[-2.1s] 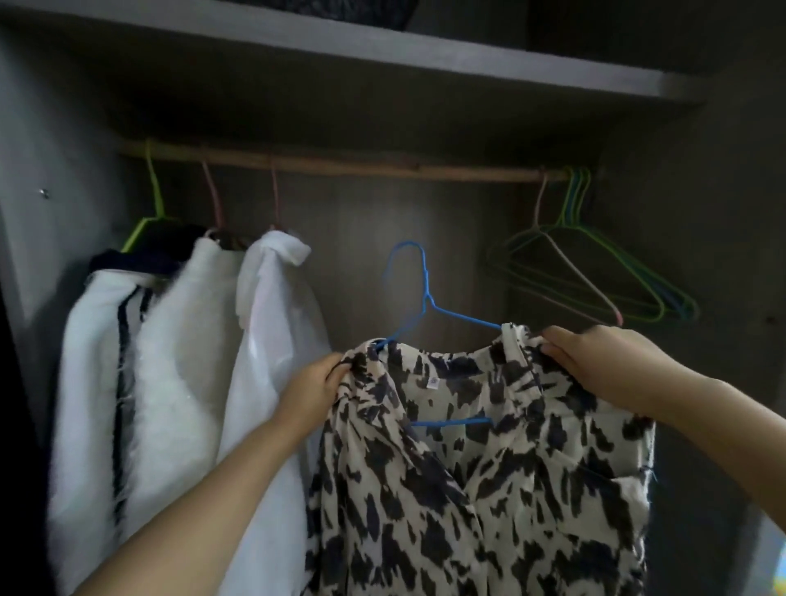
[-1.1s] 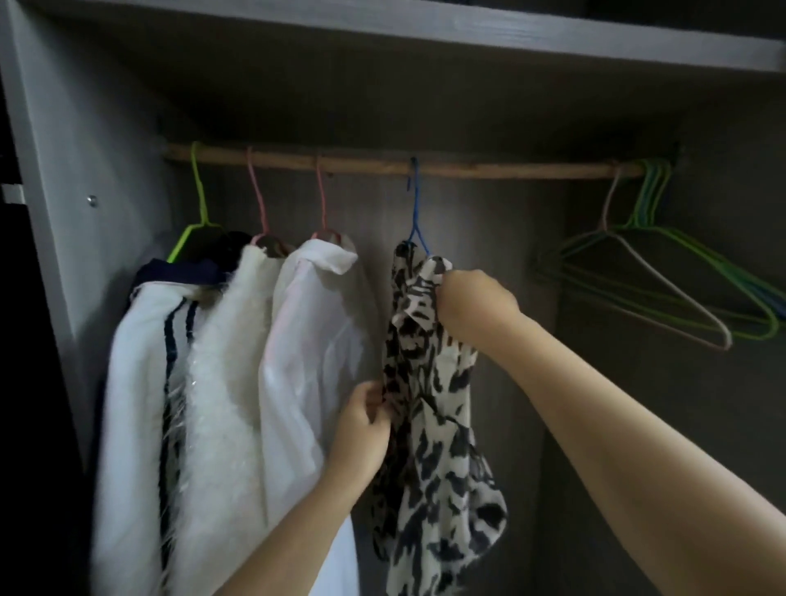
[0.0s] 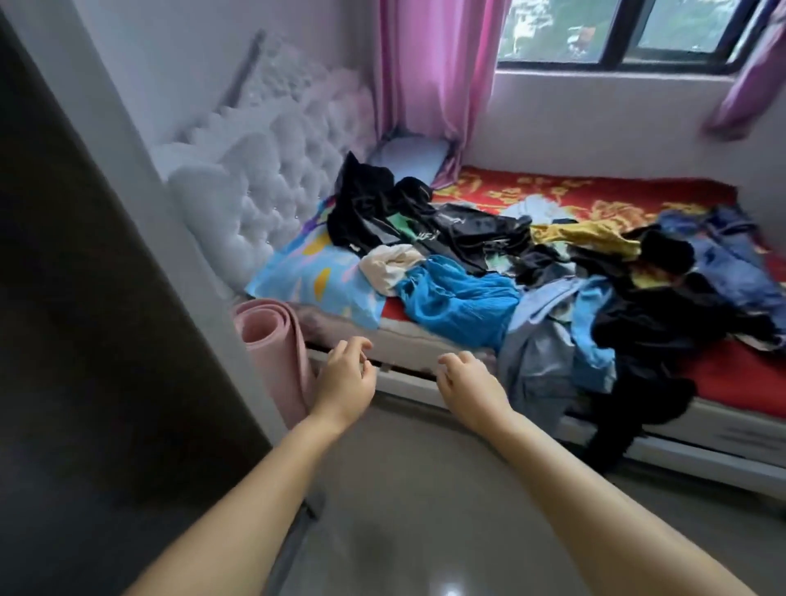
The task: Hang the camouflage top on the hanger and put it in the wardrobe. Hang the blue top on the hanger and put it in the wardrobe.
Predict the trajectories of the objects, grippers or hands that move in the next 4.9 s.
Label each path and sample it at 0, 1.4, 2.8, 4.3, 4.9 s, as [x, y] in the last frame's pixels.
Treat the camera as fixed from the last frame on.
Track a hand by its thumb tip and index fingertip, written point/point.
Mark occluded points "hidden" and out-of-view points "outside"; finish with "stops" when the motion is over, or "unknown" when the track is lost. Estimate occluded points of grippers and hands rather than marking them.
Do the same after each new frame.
blue top: [457, 301] [472, 290] [500, 156] [192, 445] outside
left hand: [363, 361]/[368, 346] [453, 285]/[448, 288] [432, 129]/[434, 131] outside outside
right hand: [439, 365]/[439, 359] [488, 278]/[484, 279] [521, 32]/[516, 30] [165, 270]/[172, 277] outside

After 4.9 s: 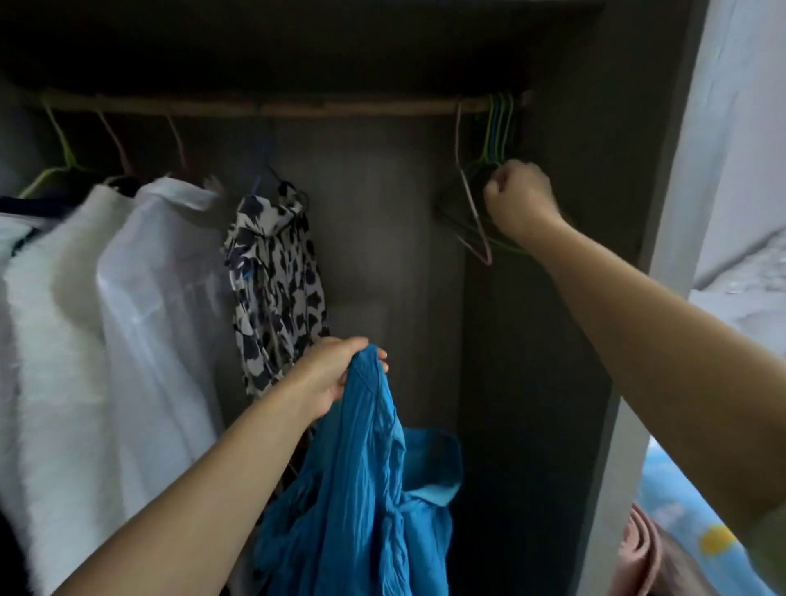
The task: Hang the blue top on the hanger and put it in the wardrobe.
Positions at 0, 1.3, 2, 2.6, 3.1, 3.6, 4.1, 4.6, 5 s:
blue top: [362, 492] outside outside outside outside outside [422, 544] [375, 362] [352, 344]
pink hanger: [467, 209] [443, 396] [426, 492] [504, 551] [504, 479] [480, 427] [431, 378] [350, 203] [339, 219]
left hand: [367, 340]/[386, 358] [373, 423]/[367, 431] [326, 400]/[307, 413] [368, 453]/[375, 462] [407, 444]/[391, 474] [378, 383]/[371, 411] [368, 329]/[369, 304] [292, 313]/[282, 283] [284, 275]/[275, 255]
right hand: [491, 175]/[497, 174] [531, 371]/[499, 419] [473, 438]/[478, 495] [466, 482]/[466, 518] [468, 410]/[459, 422] [610, 504]/[650, 529] [458, 347]/[435, 362] [340, 170]/[328, 172] [336, 187]/[331, 186]

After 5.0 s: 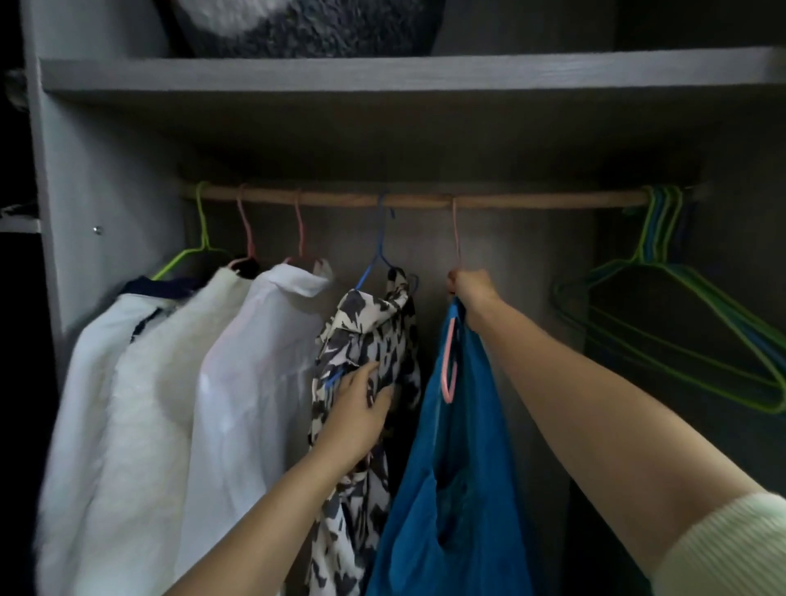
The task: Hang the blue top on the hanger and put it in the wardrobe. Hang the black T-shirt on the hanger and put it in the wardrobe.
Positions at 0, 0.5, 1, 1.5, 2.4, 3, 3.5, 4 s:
blue top: [457, 479] [428, 478] stops
pink hanger: [453, 320] [429, 309] stops
left hand: [387, 382]/[378, 355] [417, 442]/[411, 408] outside unknown
right hand: [452, 281]/[446, 280] [505, 350]/[505, 342] outside unknown

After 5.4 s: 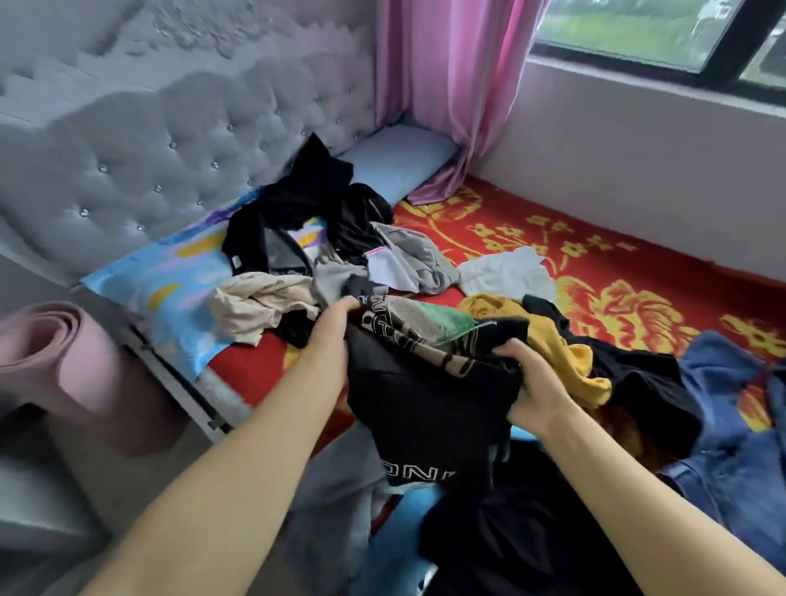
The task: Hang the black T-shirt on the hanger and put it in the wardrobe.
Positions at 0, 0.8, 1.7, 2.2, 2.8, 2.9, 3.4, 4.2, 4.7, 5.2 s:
black T-shirt with green and white print: [424, 387] outside outside outside outside outside outside outside outside outside
left hand: [366, 304]/[372, 305] outside unknown
right hand: [485, 347]/[467, 353] outside unknown

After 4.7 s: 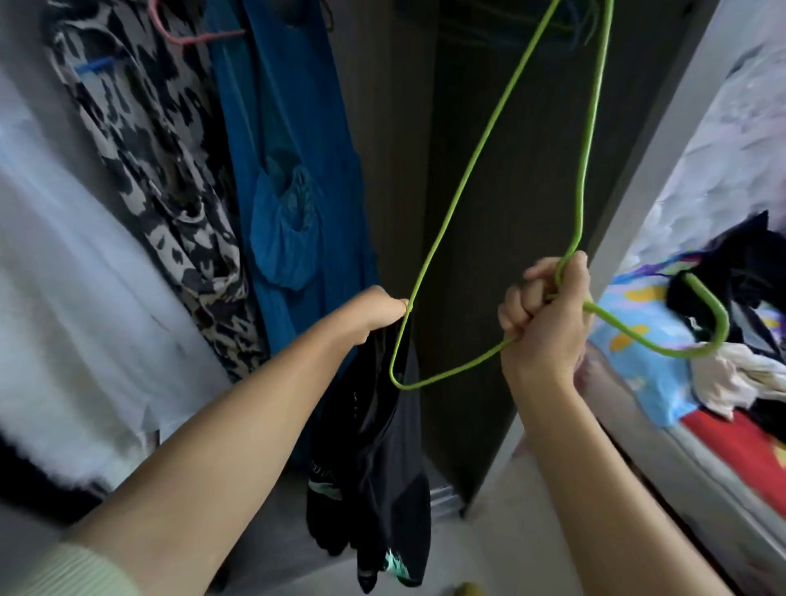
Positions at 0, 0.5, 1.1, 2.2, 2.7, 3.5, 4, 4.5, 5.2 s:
black T-shirt with green and white print: [371, 455] [402, 457] [507, 453] [543, 448] [463, 359] [359, 91] [346, 148] [351, 178] hidden
lime green hanger: [522, 246] [448, 310] [505, 355] [518, 302] [432, 191] outside outside outside hidden
left hand: [410, 303]/[391, 310] [376, 267]/[377, 266] [349, 315]/[362, 302] [448, 274]/[417, 301] [388, 182]/[386, 184] outside [259, 6]/outside [431, 241]/[437, 217] outside
right hand: [564, 256]/[527, 276] [503, 305]/[501, 371] [502, 332]/[540, 380] [481, 279]/[488, 308] [493, 185]/[474, 206] outside outside [454, 255]/[453, 225] outside

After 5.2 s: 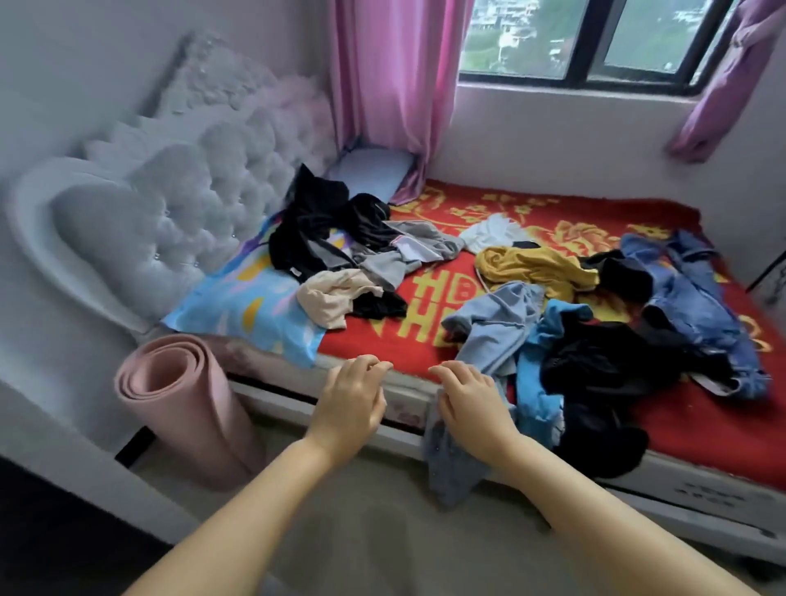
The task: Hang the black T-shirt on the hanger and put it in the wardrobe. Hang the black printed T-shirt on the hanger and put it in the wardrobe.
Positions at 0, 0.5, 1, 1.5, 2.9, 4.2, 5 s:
black printed shirt with teal sleeves: [543, 375] [543, 375] [543, 375] [555, 351] [561, 216] [398, 408] outside
left hand: [378, 394]/[387, 368] [523, 345]/[531, 329] [544, 321]/[547, 316] [574, 329]/[551, 317] [569, 85]/[574, 89] [346, 328]/[356, 358] outside
right hand: [441, 391]/[431, 373] [585, 374]/[578, 358] [607, 347]/[602, 342] [576, 330]/[574, 327] [601, 190]/[597, 191] [353, 271]/[342, 273] outside

